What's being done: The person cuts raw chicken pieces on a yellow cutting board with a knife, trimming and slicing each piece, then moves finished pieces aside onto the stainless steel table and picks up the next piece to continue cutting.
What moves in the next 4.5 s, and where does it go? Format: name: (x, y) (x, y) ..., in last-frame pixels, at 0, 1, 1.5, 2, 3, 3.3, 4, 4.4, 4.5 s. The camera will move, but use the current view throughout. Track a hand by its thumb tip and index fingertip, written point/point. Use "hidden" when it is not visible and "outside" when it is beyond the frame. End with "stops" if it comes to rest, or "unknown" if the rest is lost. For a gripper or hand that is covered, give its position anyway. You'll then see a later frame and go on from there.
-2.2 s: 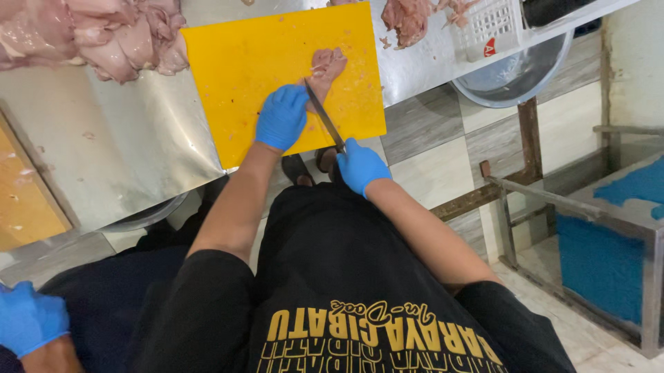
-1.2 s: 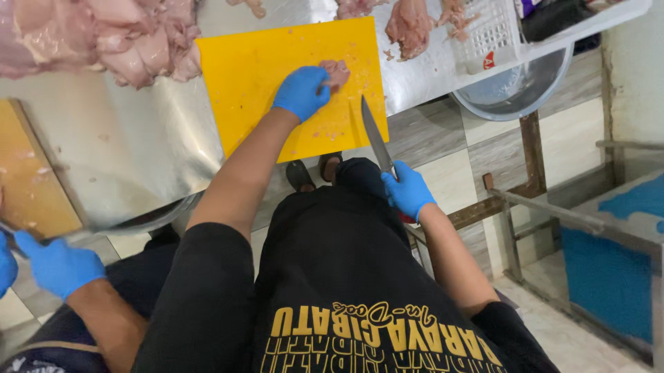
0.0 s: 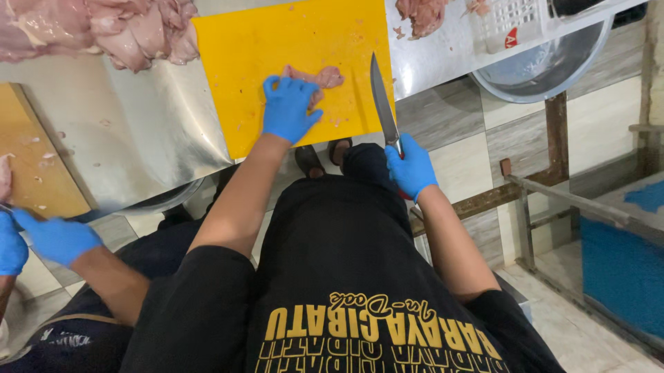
red-handled knife: (387, 119) (316, 130) (313, 126) (321, 145) (410, 64) (408, 71) (403, 58) (367, 64) (377, 48)
small raw chicken strip: (314, 80) (324, 87) (322, 87) (322, 91) (322, 91) (322, 91) (327, 85) stops
cut chicken chunk: hidden hidden hidden hidden (281, 86) (280, 45) hidden hidden hidden
left hand: (320, 115)/(317, 93) (305, 84)/(295, 78) (303, 82)/(297, 76) (297, 79)/(290, 75) (272, 81)/(263, 75) (283, 45)/(253, 17) (309, 104)/(300, 98) (311, 95)/(304, 106) (313, 88)/(305, 101)
right hand: (386, 149)/(391, 151) (312, 164)/(325, 155) (310, 162)/(324, 146) (320, 176)/(331, 163) (411, 95)/(415, 92) (412, 96)/(414, 90) (407, 79)/(407, 82) (406, 84)/(404, 70) (412, 69)/(410, 56)

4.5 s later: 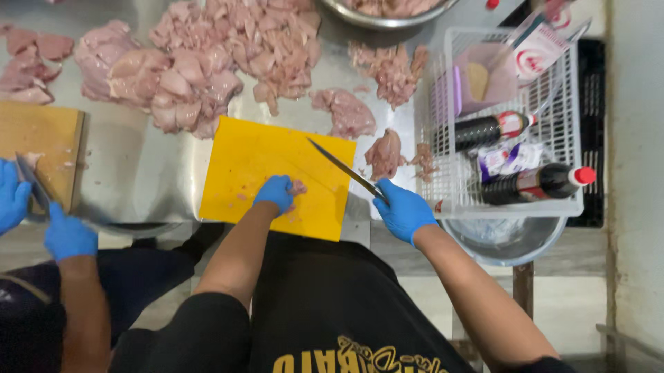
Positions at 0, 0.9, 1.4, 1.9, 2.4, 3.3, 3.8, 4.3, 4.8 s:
red-handled knife: (356, 176) (510, 312) (422, 288) (389, 233) (363, 195) (378, 179) (382, 177) (380, 173) (382, 166)
plump raw chicken breast: (384, 154) (384, 154) (390, 144) (350, 168) (337, 181) (318, 166) (315, 172) (320, 170) (306, 161)
left hand: (304, 186)/(294, 193) (314, 142)/(307, 133) (392, 164)/(378, 138) (331, 177)/(338, 168) (340, 196)/(339, 178) (320, 189)/(309, 177) (288, 192)/(274, 198) (309, 191)/(295, 184) (308, 169)/(301, 160)
right hand: (377, 201)/(380, 190) (540, 361)/(540, 338) (419, 302)/(425, 299) (384, 264)/(386, 264) (360, 176)/(364, 174) (378, 209)/(383, 203) (379, 207)/(382, 204) (383, 200)/(396, 184) (318, 178)/(320, 165)

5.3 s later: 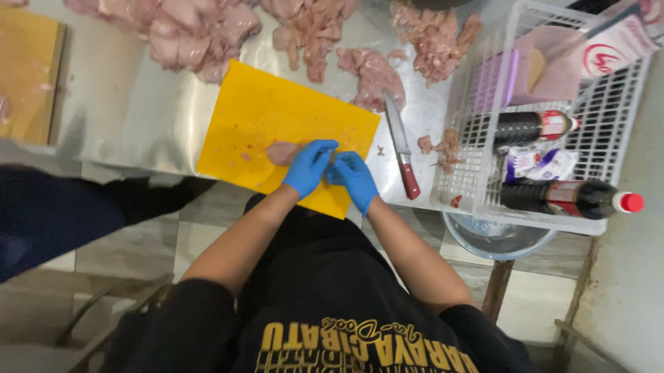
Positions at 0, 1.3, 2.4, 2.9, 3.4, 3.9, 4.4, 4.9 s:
plump raw chicken breast: (290, 153) (318, 147) (323, 139) (274, 127) (286, 145) (315, 132) (305, 138) (302, 134)
left hand: (326, 157)/(334, 148) (328, 156)/(319, 145) (334, 125)/(333, 128) (279, 98)/(280, 109) (284, 149)/(270, 130) (307, 135)/(298, 116) (260, 136)/(254, 131) (322, 149)/(315, 149)
right hand: (335, 163)/(333, 158) (332, 138)/(334, 143) (347, 144)/(343, 138) (418, 140)/(414, 143) (396, 175)/(407, 167) (399, 174)/(415, 161) (398, 177)/(410, 168) (399, 177)/(407, 166)

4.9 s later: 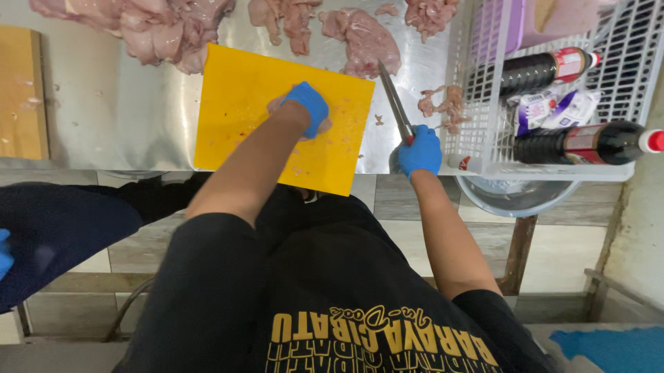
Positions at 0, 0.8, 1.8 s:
red-handled knife: (398, 112) (393, 112) (331, 126)
plump raw chicken breast: (301, 112) (323, 113) (346, 121)
left hand: (322, 126)/(315, 126) (301, 119)/(300, 124) (320, 132)/(315, 130)
right hand: (406, 144)/(414, 131) (400, 146)/(407, 134) (332, 163)/(343, 158)

